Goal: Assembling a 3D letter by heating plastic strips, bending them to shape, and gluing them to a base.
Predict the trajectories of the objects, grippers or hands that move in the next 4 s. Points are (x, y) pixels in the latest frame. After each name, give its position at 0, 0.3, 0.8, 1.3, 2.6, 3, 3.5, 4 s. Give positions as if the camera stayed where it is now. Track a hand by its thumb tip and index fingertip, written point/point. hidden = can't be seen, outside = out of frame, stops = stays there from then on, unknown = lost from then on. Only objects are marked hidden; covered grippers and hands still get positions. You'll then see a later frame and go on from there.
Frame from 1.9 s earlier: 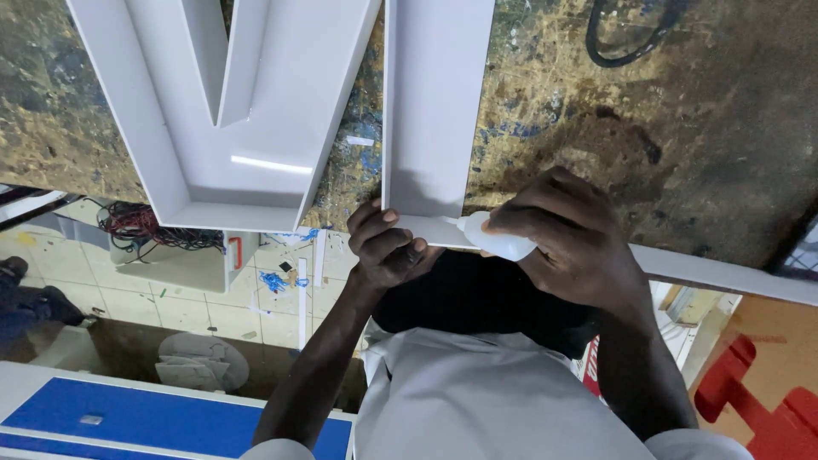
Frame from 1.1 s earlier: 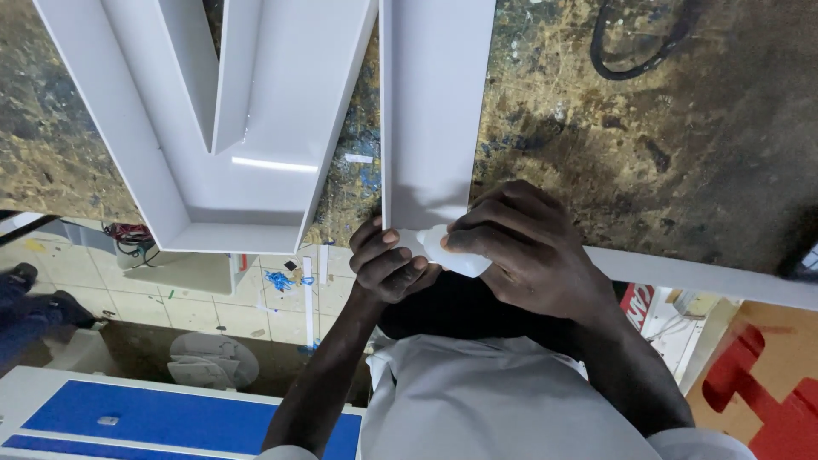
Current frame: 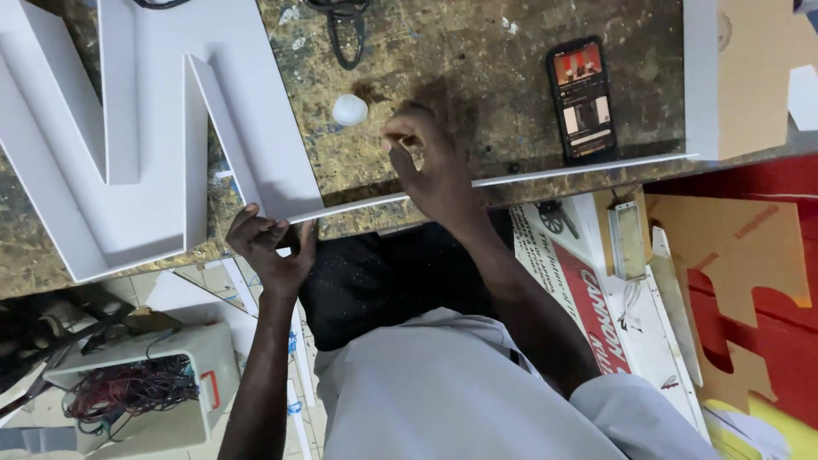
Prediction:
white 3D plastic letter: (160, 89) (151, 99) (159, 162) (153, 171) (157, 161) (144, 124) (162, 106) (165, 110)
long white plastic strip: (498, 180) (490, 185) (477, 190) (469, 192) (494, 188) (502, 182) (501, 179) (508, 177)
left hand: (310, 220)/(285, 224) (300, 221)/(281, 227) (254, 233)/(255, 225) (260, 232)/(257, 224) (295, 225)/(302, 215) (310, 214)/(299, 214) (309, 207)/(300, 217) (308, 208)/(300, 218)
right hand: (379, 147)/(379, 123) (354, 215)/(344, 195) (355, 205)/(342, 200) (353, 200)/(341, 197) (360, 199)/(352, 201) (355, 206)/(346, 200) (355, 210)/(347, 199) (379, 192)/(375, 172)

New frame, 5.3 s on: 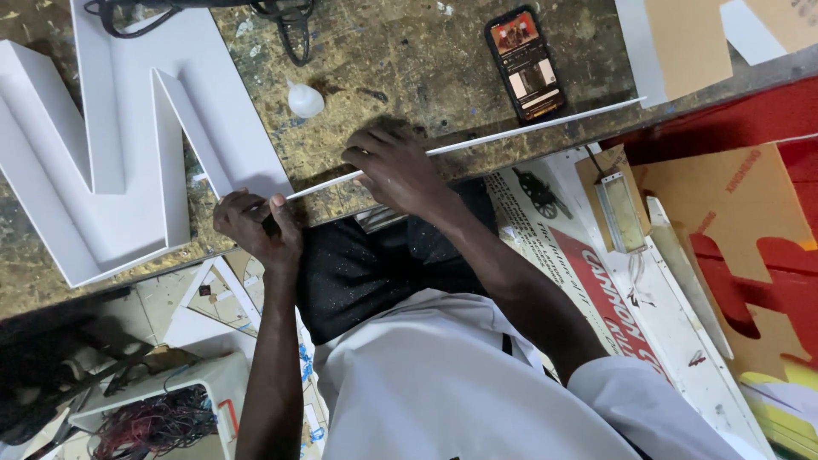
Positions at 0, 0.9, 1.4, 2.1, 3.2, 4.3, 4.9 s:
white 3D plastic letter: (130, 115) (120, 135) (116, 130) (116, 134) (126, 148) (104, 143) (96, 127)
long white plastic strip: (460, 146) (447, 152) (425, 158) (428, 160) (420, 164) (392, 165) (396, 151)
left hand: (276, 194)/(272, 210) (273, 198)/(268, 210) (250, 219)/(247, 212) (234, 225)/(235, 208) (245, 225)/(251, 212) (208, 211)/(201, 196) (194, 215)/(198, 210)
right hand: (342, 175)/(345, 158) (291, 192)/(287, 174) (297, 197)/(297, 186) (305, 193)/(301, 180) (301, 195)/(303, 187) (320, 179)/(307, 162) (313, 125)/(308, 78)

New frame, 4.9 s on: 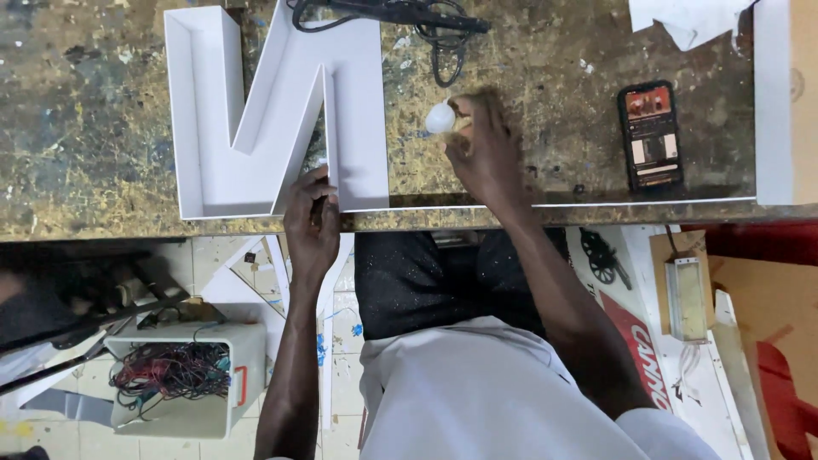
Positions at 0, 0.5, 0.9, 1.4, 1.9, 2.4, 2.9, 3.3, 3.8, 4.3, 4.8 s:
white 3D plastic letter: (284, 102) (261, 103) (262, 82) (278, 66) (287, 86) (242, 50) (247, 75) (278, 127) (293, 133) (345, 199) (368, 197)
small white glue bottle: (441, 119) (448, 135) (466, 106) (508, 138) (457, 154) (368, 54) (386, 72) (395, 124) (393, 132) (410, 150) (413, 117)
black corded hair straightener: (409, 14) (409, 14) (409, 14) (409, 14) (409, 14) outside (377, 28) (391, 79) (399, 79) (433, 71) (421, 23)
long white plastic strip: hidden outside outside outside outside outside outside outside outside (298, 13) (218, 73)
left hand: (330, 195)/(334, 192) (325, 150)/(313, 125) (312, 139)/(306, 113) (311, 139)/(312, 128) (316, 146)/(312, 117) (295, 106)/(286, 71) (289, 136)/(264, 85) (262, 180)/(285, 132) (281, 194)/(287, 175) (310, 249)/(324, 236) (362, 227)/(372, 213)
right hand: (446, 142)/(458, 101) (427, 147)/(452, 155) (464, 117)/(469, 98) (493, 144)/(516, 170) (440, 160)/(460, 157) (369, 74)/(369, 46) (395, 90)/(382, 71) (408, 134)/(393, 118) (399, 138)/(381, 129) (421, 166)/(400, 139) (434, 130)/(405, 98)

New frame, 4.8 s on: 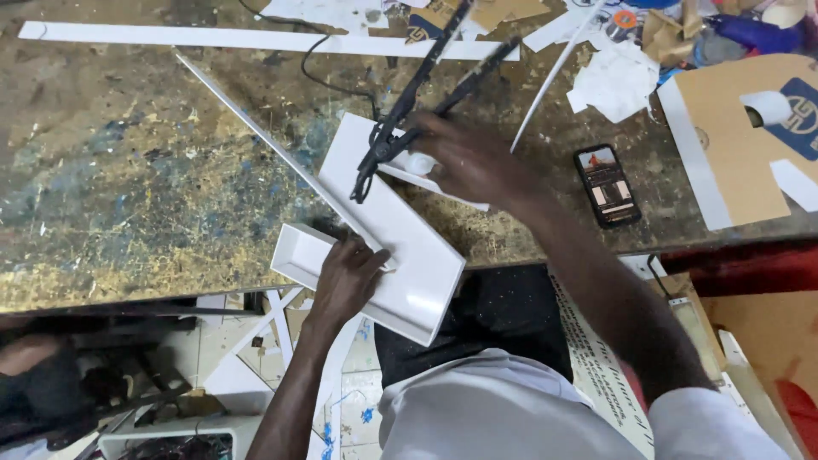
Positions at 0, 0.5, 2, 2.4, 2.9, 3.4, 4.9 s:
white 3D plastic letter: (390, 224) (459, 191) (486, 172) stops
small white glue bottle: (421, 164) (425, 164) (421, 174) (436, 190) (525, 172) (531, 163) (531, 163)
black corded hair straightener: (422, 105) (416, 98) (433, 120) (434, 139) (385, 116) (384, 115) (465, 151)
long white plastic strip: (275, 151) (314, 186) (339, 180) (339, 180) (339, 180) (339, 180) (340, 227)
left hand: (379, 271)/(387, 257) (484, 229)/(494, 207) (282, 171)/(247, 143) (401, 166)/(403, 162) (351, 157)/(351, 146) (371, 153)/(345, 136) (416, 215)/(412, 205)
right hand: (435, 176)/(413, 154) (440, 164)/(427, 154) (414, 182)/(408, 166) (435, 194)/(420, 178) (519, 177)/(531, 176) (424, 162)/(407, 125) (438, 169)/(435, 148)

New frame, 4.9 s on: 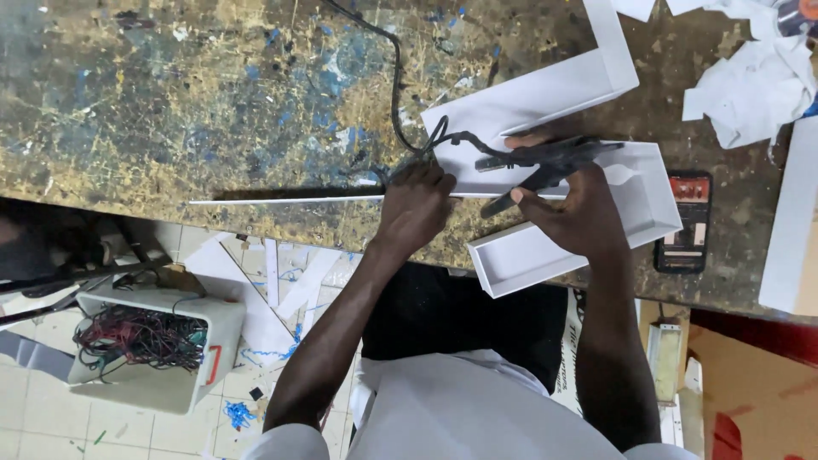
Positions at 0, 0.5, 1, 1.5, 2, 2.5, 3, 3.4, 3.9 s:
black corded hair straightener: (547, 166) (542, 169) (550, 179) (571, 181) (559, 193) (557, 212) (516, 199) (501, 210) (490, 210)
long white plastic strip: (358, 198) (357, 196) (364, 195) (398, 189) (357, 191) (357, 203) (353, 202) (346, 206) (348, 211)
left hand: (450, 202)/(450, 188) (440, 200)/(442, 190) (478, 209)/(485, 197) (394, 204)/(398, 183) (440, 195)/(449, 193) (429, 216)/(453, 175) (418, 218)/(455, 172) stops
right hand: (508, 189)/(512, 159) (502, 193)/(510, 157) (514, 205)/(518, 171) (530, 210)/(534, 167) (496, 219)/(510, 171) (490, 236)/(501, 178) (465, 224)/(489, 168) (454, 230)/(478, 176) (447, 230)/(468, 175)

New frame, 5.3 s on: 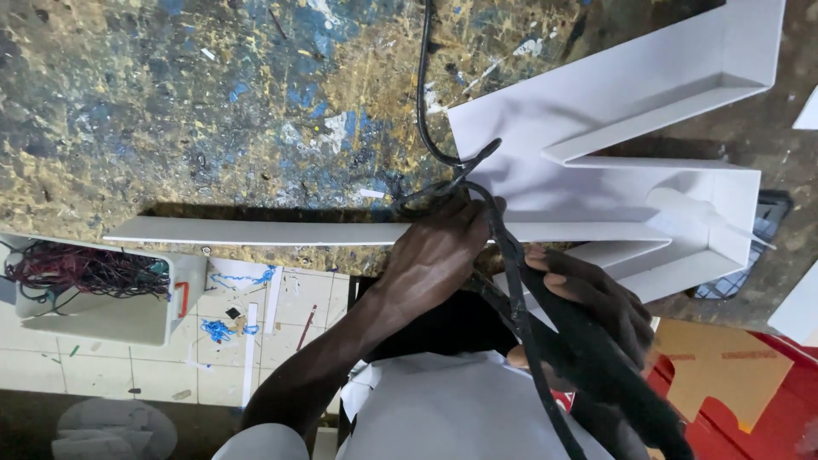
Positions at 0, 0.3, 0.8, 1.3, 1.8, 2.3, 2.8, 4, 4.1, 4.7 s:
black corded hair straightener: (582, 351) (578, 352) (573, 327) (555, 299) (561, 323) (546, 312) (534, 295) (547, 315) (541, 309) (552, 310)
long white plastic strip: (345, 234) (346, 232) (350, 220) (356, 215) (359, 224) (355, 234) (357, 237) (341, 197) (343, 196) (362, 228)
left hand: (450, 241)/(495, 200) (472, 232)/(484, 220) (463, 219)/(484, 210) (476, 228)/(481, 208) (481, 234)/(472, 221) (468, 232)/(462, 222) (478, 216)/(443, 239) (473, 206)/(458, 185) (470, 207)/(456, 183) (486, 223)/(472, 224)
right hand: (515, 350)/(557, 273) (503, 347)/(550, 275) (495, 337)/(527, 276) (512, 333)/(547, 286) (510, 356)/(542, 314) (512, 345)/(555, 286) (517, 336)/(552, 259) (523, 361)/(555, 288) (517, 348)/(551, 279) (529, 347)/(550, 279)

